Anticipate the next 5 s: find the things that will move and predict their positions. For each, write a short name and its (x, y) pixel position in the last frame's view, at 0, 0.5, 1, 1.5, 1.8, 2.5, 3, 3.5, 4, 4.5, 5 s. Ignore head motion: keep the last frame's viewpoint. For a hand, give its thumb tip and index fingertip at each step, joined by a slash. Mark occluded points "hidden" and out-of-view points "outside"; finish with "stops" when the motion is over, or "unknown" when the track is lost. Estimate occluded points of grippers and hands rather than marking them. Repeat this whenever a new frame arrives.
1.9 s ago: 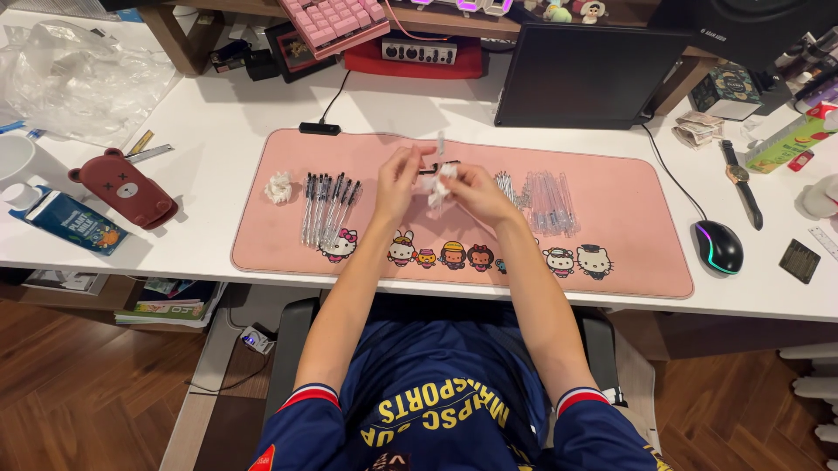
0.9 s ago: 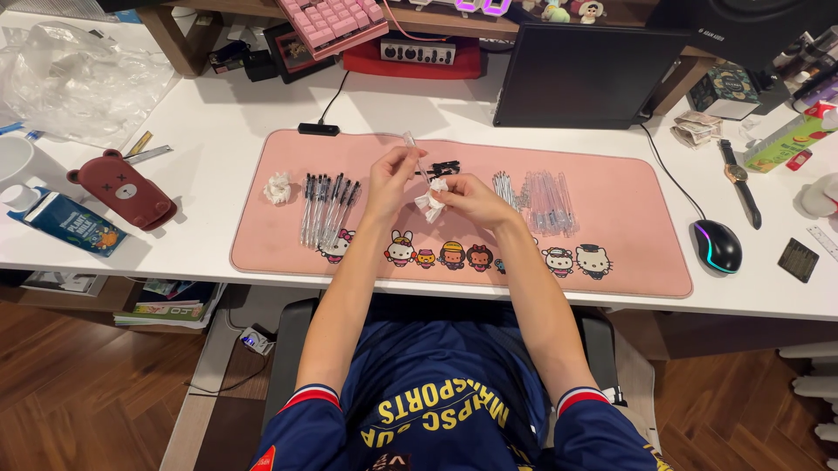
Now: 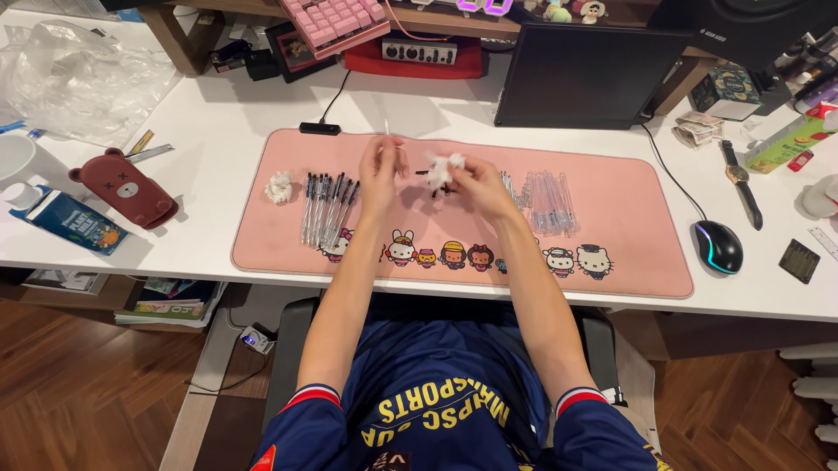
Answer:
crumpled white tissue: (443, 171) (452, 156) (454, 156) (455, 155) (451, 164) (433, 201) (438, 193) (452, 161) (457, 108) (446, 118) (446, 118)
clear pen barrel: (389, 141) (444, 168) (448, 167) (460, 153) (459, 153) (424, 172) (418, 157) (390, 150) (398, 151) (406, 162) (412, 189)
left hand: (387, 139)/(400, 143) (447, 174)/(447, 185) (449, 175)/(449, 179) (448, 173)/(448, 177) (437, 166)/(439, 179) (410, 147)/(416, 145) (416, 147)/(426, 151) (382, 138)/(392, 140) (397, 144)/(410, 141) (404, 148)/(408, 139) (414, 187)/(411, 169)
right hand: (447, 168)/(445, 167) (451, 154)/(448, 156) (452, 151)/(448, 158) (457, 153)/(453, 161) (454, 155)/(450, 163) (428, 192)/(423, 197) (437, 182)/(430, 188) (452, 156)/(448, 153) (455, 102)/(472, 98) (489, 138)/(491, 131) (518, 186)/(525, 185)

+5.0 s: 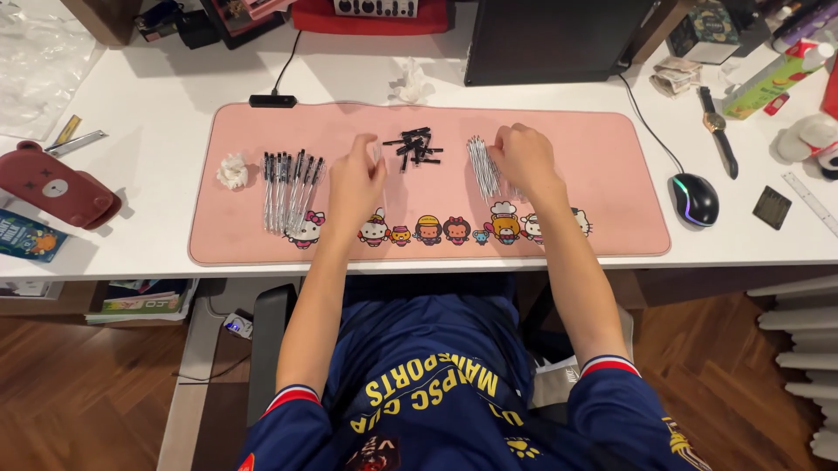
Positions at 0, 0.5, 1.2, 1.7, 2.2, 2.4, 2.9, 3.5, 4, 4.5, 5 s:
clear pen barrel: (380, 165) hidden hidden hidden hidden hidden hidden (384, 185) stops
left hand: (382, 163)/(377, 142) (380, 189)/(378, 167) (377, 189)/(379, 163) (377, 190)/(379, 164) (379, 188)/(380, 166) (378, 188)/(379, 166) (379, 190)/(380, 167) (382, 189)/(383, 163) (382, 189)/(383, 164) (382, 190)/(383, 164) (386, 187)/(382, 156)
right hand: (494, 152)/(501, 151) (497, 154)/(504, 157) (504, 156)/(508, 154) (512, 142)/(518, 140) (505, 161)/(510, 159) (501, 161)/(511, 156) (507, 159)/(513, 156) (513, 156)/(517, 153) (515, 160)/(516, 154) (510, 153)/(518, 149) (517, 144)/(522, 146)

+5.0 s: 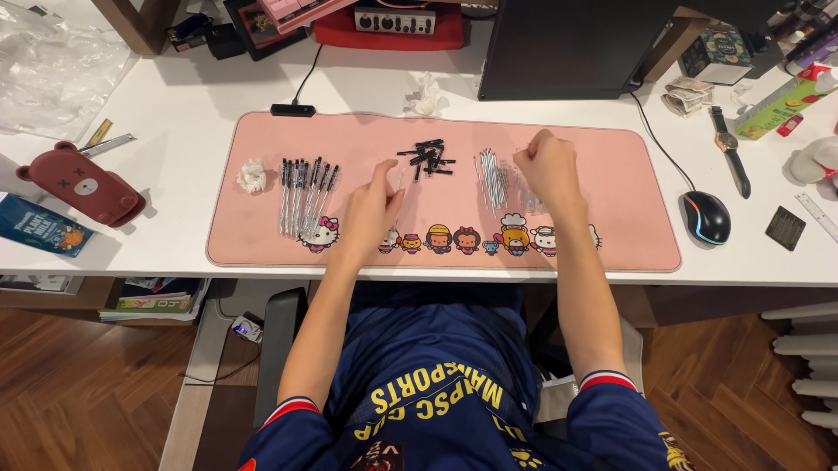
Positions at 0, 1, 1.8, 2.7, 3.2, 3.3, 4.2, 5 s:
clear pen barrel: (399, 191) (421, 154) (424, 161) (430, 174) (429, 176) (429, 176) (431, 173) (433, 181)
left hand: (398, 196)/(395, 165) (420, 139)/(427, 114) (427, 155)/(428, 139) (434, 171)/(437, 161) (433, 172)/(436, 164) (434, 172)/(437, 163) (434, 170)/(436, 161) (437, 176)/(439, 165)
right hand: (527, 158)/(532, 159) (454, 152)/(452, 161) (457, 129)/(459, 122) (471, 130)/(475, 125) (468, 134)/(474, 128) (464, 137)/(469, 131) (455, 143)/(453, 138) (451, 145)/(442, 140)

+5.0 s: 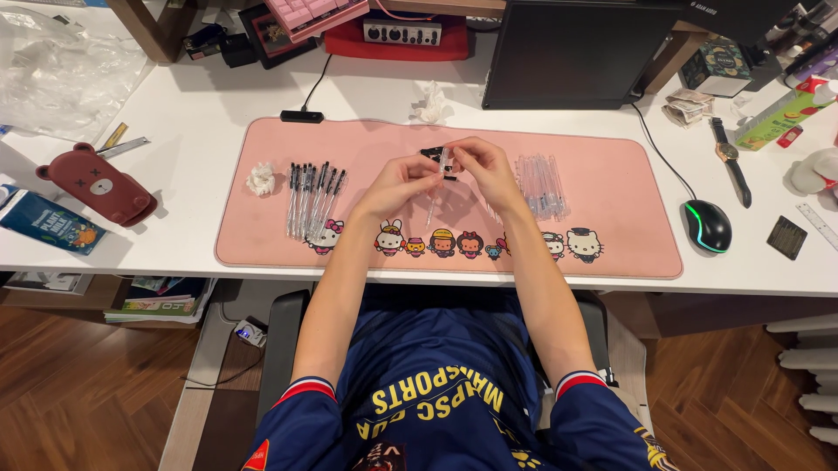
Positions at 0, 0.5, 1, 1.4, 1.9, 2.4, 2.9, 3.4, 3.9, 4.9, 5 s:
crumpled white tissue: (432, 103) (432, 103) (432, 103) (431, 106) (434, 99) (535, 99) (549, 103) (541, 108) (530, 111) (471, 161) (475, 157)
clear pen barrel: (437, 184) (423, 171) (410, 156) (389, 168) (397, 171) (406, 174) stops
thin white pen refill: hidden hidden hidden hidden hidden hidden hidden hidden (486, 186) (470, 164) (475, 152)
left hand: (441, 180)/(444, 169) (429, 165)/(429, 155) (426, 159)/(426, 156) (408, 168)/(408, 161) (400, 163)/(395, 160) (471, 181)/(465, 175) (494, 199)/(478, 211) (479, 202)/(479, 203) (482, 208)/(473, 207) (470, 190)/(460, 191) (467, 178)/(457, 185)
right hand: (456, 150)/(447, 145) (454, 109)/(462, 82) (428, 126)/(427, 84) (431, 121)/(428, 106) (443, 104)/(443, 95) (535, 109)/(555, 91) (545, 113)/(567, 98) (538, 118)/(567, 97) (532, 121)/(557, 100) (463, 171)/(465, 159) (467, 163)/(470, 153)

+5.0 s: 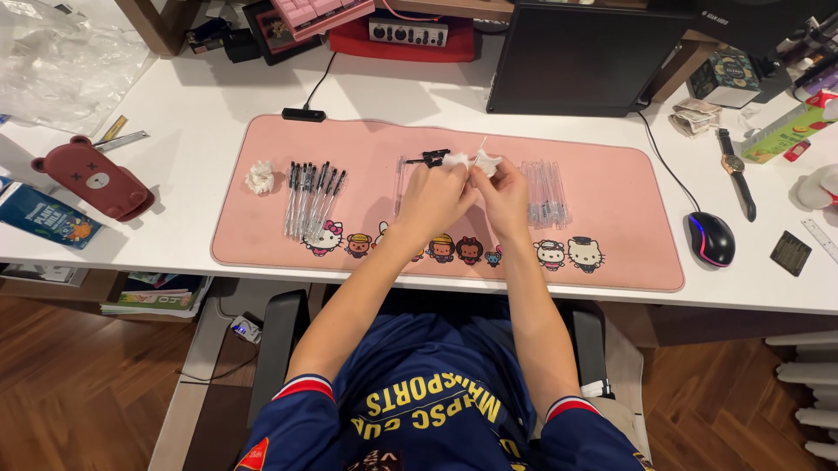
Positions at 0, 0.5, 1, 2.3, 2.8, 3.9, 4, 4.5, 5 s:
crumpled white tissue: (477, 162) (490, 133) (467, 137) (476, 138) (507, 126) (438, 190) stops
thin white pen refill: (477, 156) (457, 134) (455, 136) (470, 156) (466, 137) (448, 195) (449, 195) (431, 162) (433, 155)
left hand: (468, 182)/(458, 189) (451, 160)/(455, 166) (447, 162)/(452, 169) (458, 175)/(462, 179) (451, 168)/(455, 173) (445, 159)/(446, 156) (446, 160)/(448, 157) (425, 145)/(426, 142) (436, 153)/(439, 152)
right hand: (468, 167)/(472, 158) (489, 139)/(502, 129) (486, 136)/(472, 129) (482, 136)/(497, 131) (515, 128)/(522, 122) (438, 184)/(437, 186) stops

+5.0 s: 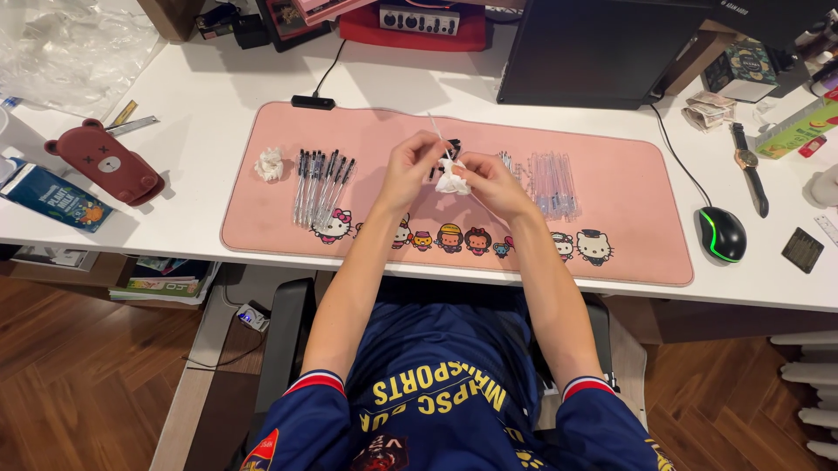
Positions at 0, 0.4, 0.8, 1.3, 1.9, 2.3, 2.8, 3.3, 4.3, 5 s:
crumpled white tissue: (452, 179) (465, 152) (460, 148) (468, 144) (458, 149) (465, 160) (455, 188) (453, 187) (453, 186) (464, 170)
thin white pen refill: (443, 145) (420, 145) (464, 148) (468, 150) (463, 148) (461, 182) (457, 197) (459, 193) (443, 149) (410, 131)
left hand: (446, 144)/(449, 142) (418, 130)/(423, 129) (460, 157)/(455, 159) (463, 161)/(464, 162) (454, 153)/(454, 159) (431, 137)/(442, 159) (466, 168)/(466, 158) (458, 152)/(457, 154) (456, 150)/(456, 153) (411, 128)/(416, 130)
right hand: (448, 170)/(447, 175) (469, 148)/(466, 146) (461, 148)/(461, 143) (474, 140)/(474, 145) (462, 149)/(462, 148) (465, 155)/(467, 163) (448, 184)/(453, 189) (450, 181)/(453, 187) (449, 181)/(450, 187) (462, 164)/(457, 146)

